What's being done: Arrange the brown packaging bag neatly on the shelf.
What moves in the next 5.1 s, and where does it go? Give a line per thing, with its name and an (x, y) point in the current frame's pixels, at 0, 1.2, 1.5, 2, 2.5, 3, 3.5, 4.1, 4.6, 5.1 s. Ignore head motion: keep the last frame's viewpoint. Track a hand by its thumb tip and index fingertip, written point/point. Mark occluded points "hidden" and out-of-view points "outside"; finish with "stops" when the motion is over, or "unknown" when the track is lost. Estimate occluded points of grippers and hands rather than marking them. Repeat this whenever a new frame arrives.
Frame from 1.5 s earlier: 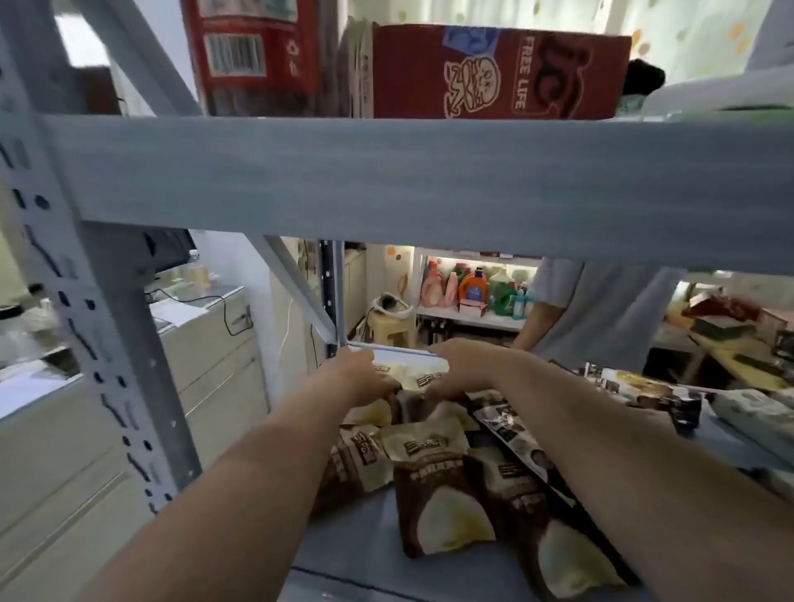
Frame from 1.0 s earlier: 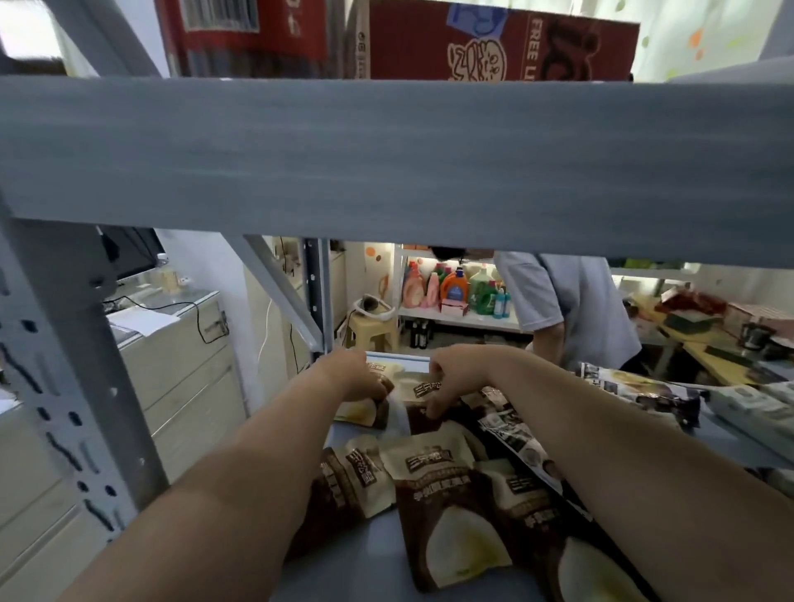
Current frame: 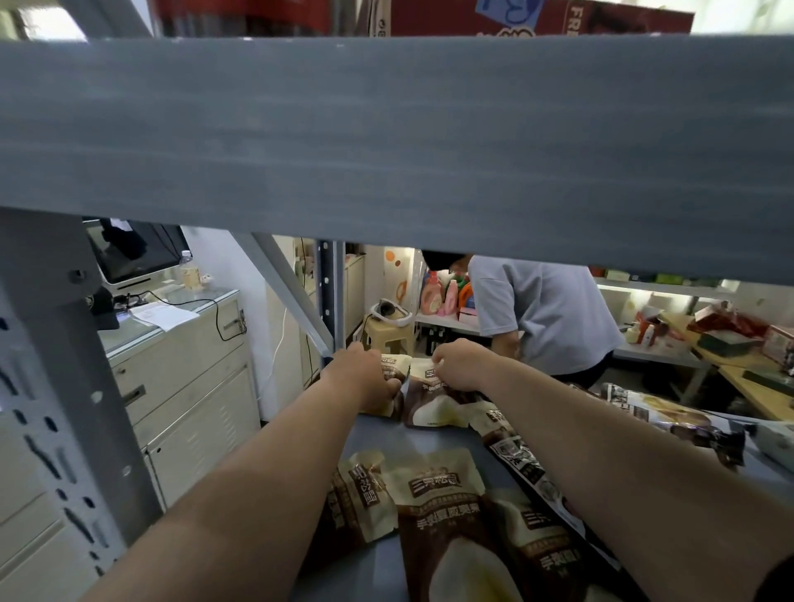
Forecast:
brown and cream snack pouch: (387, 387) (370, 386) stops
brown and cream snack pouch: (347, 511) (321, 521) (318, 565) (333, 528) (358, 478) (358, 487) (348, 488) stops
brown and cream snack pouch: (449, 534) (450, 537) (446, 538) (436, 485) (432, 485) (420, 488) (436, 506) (436, 506) hidden hidden
black chestnut pouch: hidden (525, 395) (525, 395) (525, 395) (525, 395) (525, 395) (525, 395) (525, 395) (532, 403) (542, 396)
black chestnut pouch: hidden hidden hidden hidden hidden hidden hidden (633, 422) (596, 403) (632, 417)
left hand: (397, 378)/(371, 360) (366, 498)/(339, 440) (389, 541)/(327, 477) (371, 479)/(318, 447) (376, 440)/(327, 419) (379, 458)/(385, 426) (409, 439)/(411, 420) (550, 384)/(532, 387) (547, 388)/(518, 383) (559, 397)/(525, 358)
right hand: (441, 366)/(439, 363) (448, 560)/(430, 438) (443, 565)/(437, 450) (429, 502)/(444, 401) (426, 478)/(438, 424) (410, 483)/(430, 436) (443, 464)/(451, 452) (637, 397)/(634, 399) (600, 421)/(606, 416) (643, 432)/(662, 426)

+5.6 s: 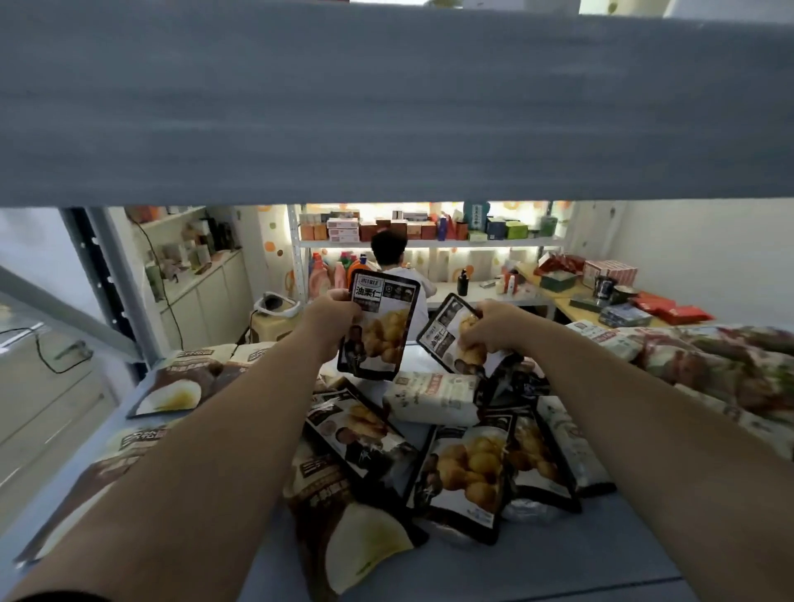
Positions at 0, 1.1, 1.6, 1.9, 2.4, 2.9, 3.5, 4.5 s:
black chestnut pouch: (378, 325) (374, 315) (368, 319) (396, 300) stops
black chestnut pouch: (459, 338) (435, 312) (432, 312) (452, 289) stops
black chestnut pouch: (357, 434) (357, 434) (357, 434) (357, 434) (358, 439) (361, 439) (346, 431) (360, 336)
black chestnut pouch: (511, 385) (511, 385) (511, 385) (511, 385) (501, 367) (503, 358) (460, 311) (441, 327)
left hand: (359, 315)/(370, 302) (354, 313)/(350, 307) (352, 332)/(318, 306) (378, 372)/(350, 340) (366, 378)/(337, 362) (353, 390)/(342, 374) (350, 382)/(313, 374) (352, 294)/(355, 286)
right hand: (459, 345)/(468, 330) (438, 307)/(443, 280) (442, 313)/(462, 264) (447, 338)/(456, 288) (486, 376)/(491, 357) (479, 378)/(477, 315) (446, 315)/(467, 284) (437, 332)/(455, 278)

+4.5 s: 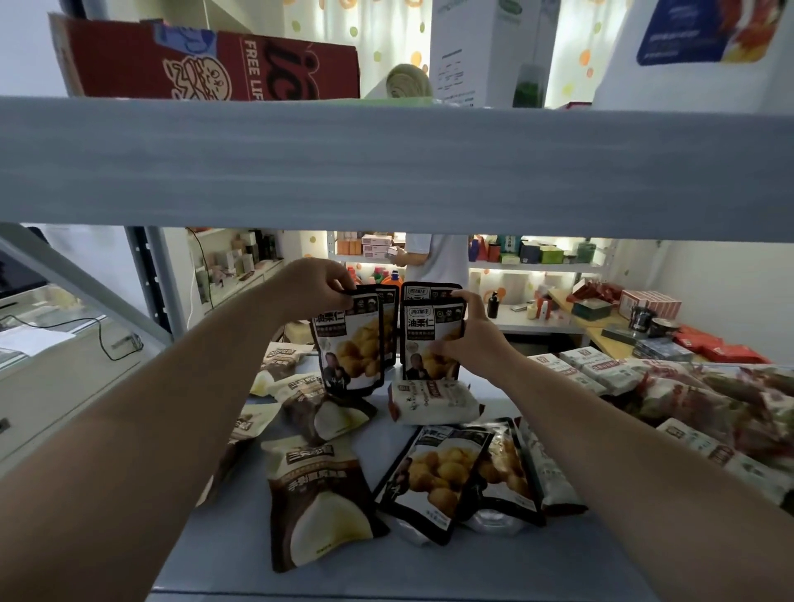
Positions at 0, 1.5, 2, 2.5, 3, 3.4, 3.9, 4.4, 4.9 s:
black chestnut pouch: (350, 341) (374, 334) stops
black chestnut pouch: (433, 340) (448, 329) stops
black chestnut pouch: (434, 478) (434, 478) (450, 477) (424, 472) (422, 412) (408, 386) (406, 377) (438, 374) (449, 371)
white snack packet with red label: (433, 401) (433, 401) (433, 404) (497, 381) (567, 387) (548, 390) (552, 392) stops
left hand: (351, 304)/(354, 297) (418, 391)/(414, 338) (464, 488)/(453, 450) (453, 460)/(413, 392) (438, 395)/(410, 339) (418, 369)/(412, 346) (402, 369)/(401, 346) (433, 368)/(432, 347) (445, 365)/(437, 347)
right hand: (430, 345)/(453, 296) (442, 389)/(434, 349) (454, 421)/(457, 402) (520, 410)/(515, 372) (578, 418)/(572, 373) (543, 400)/(542, 372) (462, 427)/(464, 394) (463, 467)/(473, 418) (468, 474)/(462, 422)

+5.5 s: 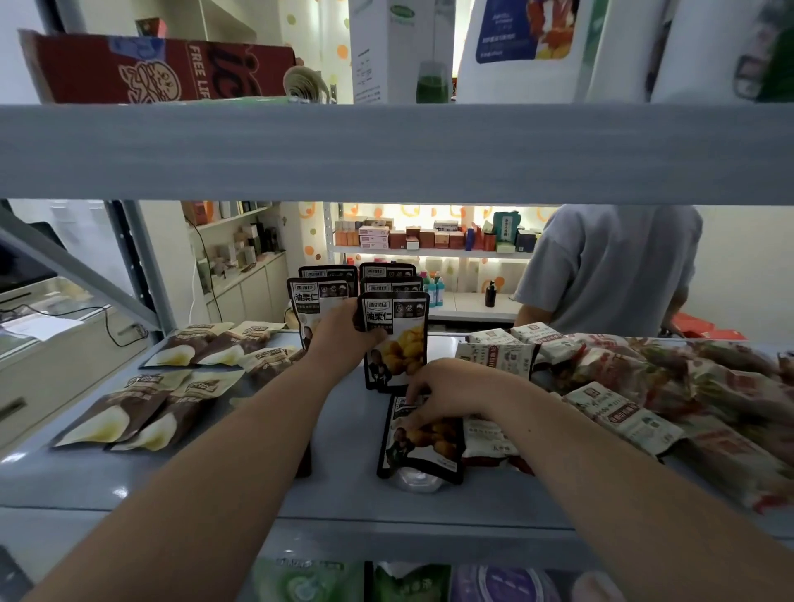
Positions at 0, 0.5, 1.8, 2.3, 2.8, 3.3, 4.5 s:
black chestnut pouch: (319, 307) (319, 307) (286, 318) (314, 318) (324, 312) (354, 310) (350, 314)
black chestnut pouch: (392, 287) (392, 287) (392, 287) (392, 287) (387, 293) (421, 288) hidden
left hand: (385, 331)/(380, 317) (390, 336)/(381, 323) (286, 287)/(288, 257) (331, 295)/(334, 274) (334, 293)/(334, 285) (363, 290)/(361, 286) (333, 290)/(336, 251)
right hand: (400, 422)/(407, 401) (400, 427)/(402, 412) (311, 290)/(317, 278) (366, 256)/(377, 258) (381, 286)/(387, 286) (411, 286)/(417, 287) (357, 277)/(352, 245)

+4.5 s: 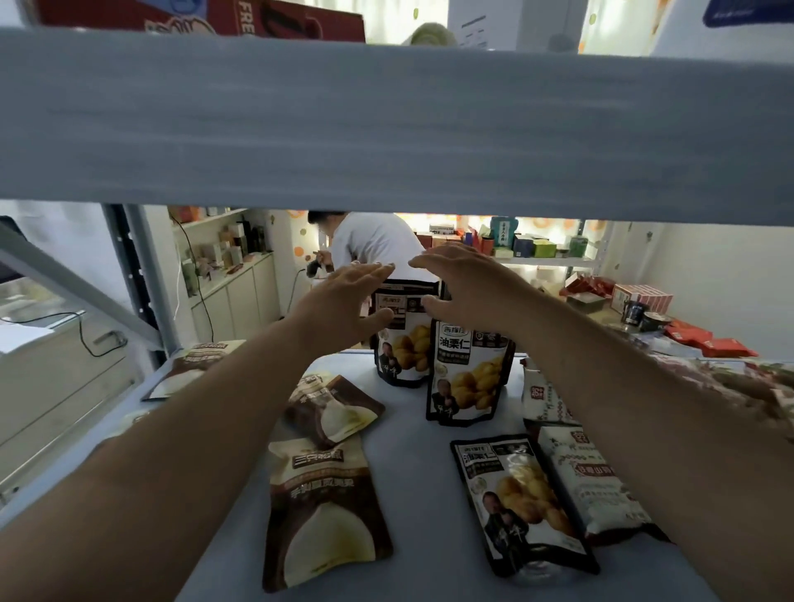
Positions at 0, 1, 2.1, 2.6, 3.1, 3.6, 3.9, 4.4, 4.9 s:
brown and cream snack pouch: (323, 511) (323, 511) (304, 466) (312, 466) (299, 463) stops
brown and cream snack pouch: (333, 408) (310, 398) (322, 379) stops
black chestnut pouch: (469, 375) (469, 375) (469, 375) (469, 375) (469, 375) (469, 375) (469, 375) (469, 375) (484, 369)
black chestnut pouch: (519, 503) (519, 503) (519, 503) (519, 503) (505, 496) (518, 502) (502, 485) (413, 380) (405, 367)
left hand: (390, 310)/(388, 263) (272, 416)/(272, 404) (282, 487)/(311, 436) (284, 489)/(309, 439) (471, 488)/(458, 456) (566, 504)/(486, 444) (526, 486)/(499, 452) (423, 389)/(415, 366) (399, 372)/(397, 353)
right hand: (422, 296)/(413, 258) (315, 407)/(331, 393) (309, 462)/(307, 438) (365, 498)/(372, 460) (531, 503)/(527, 479) (585, 513)/(572, 458) (588, 488)/(573, 469) (522, 370)/(539, 353) (505, 333)/(493, 311)

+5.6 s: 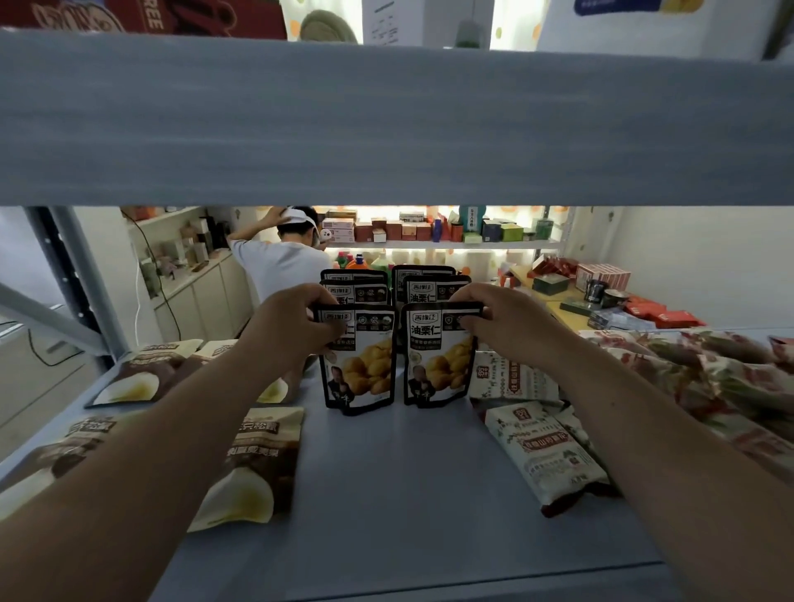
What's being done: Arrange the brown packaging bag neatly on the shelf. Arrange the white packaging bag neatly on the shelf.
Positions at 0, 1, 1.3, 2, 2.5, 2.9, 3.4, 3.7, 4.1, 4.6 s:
white snack packet with red label: (511, 377) (511, 377) (511, 377) (511, 377) (511, 377) (511, 377) (533, 389) (533, 384) (549, 386) (551, 362)
white snack packet with red label: (507, 342) (507, 342) (507, 342) (538, 352) (528, 347) (547, 343) (586, 336) stops
white snack packet with red label: (642, 431) (642, 431) (642, 431) (642, 431) (642, 431) (642, 431) (632, 429) (628, 433) (640, 424) (574, 352)
left hand: (346, 327)/(339, 314) (452, 333)/(449, 280) (535, 356)/(533, 318) (548, 357)/(530, 341) (522, 357)/(517, 332) (537, 338)/(529, 320) (559, 381)/(520, 372) (557, 390)/(501, 355) (568, 393)/(522, 362) (568, 392)/(552, 358)
right hand: (465, 314)/(449, 298) (491, 331)/(492, 283) (564, 339)/(544, 306) (572, 374)/(551, 340) (552, 354)/(551, 332) (560, 354)/(549, 329) (708, 456)/(605, 394) (714, 478)/(601, 394) (732, 454)/(629, 386) (615, 384)/(577, 321)

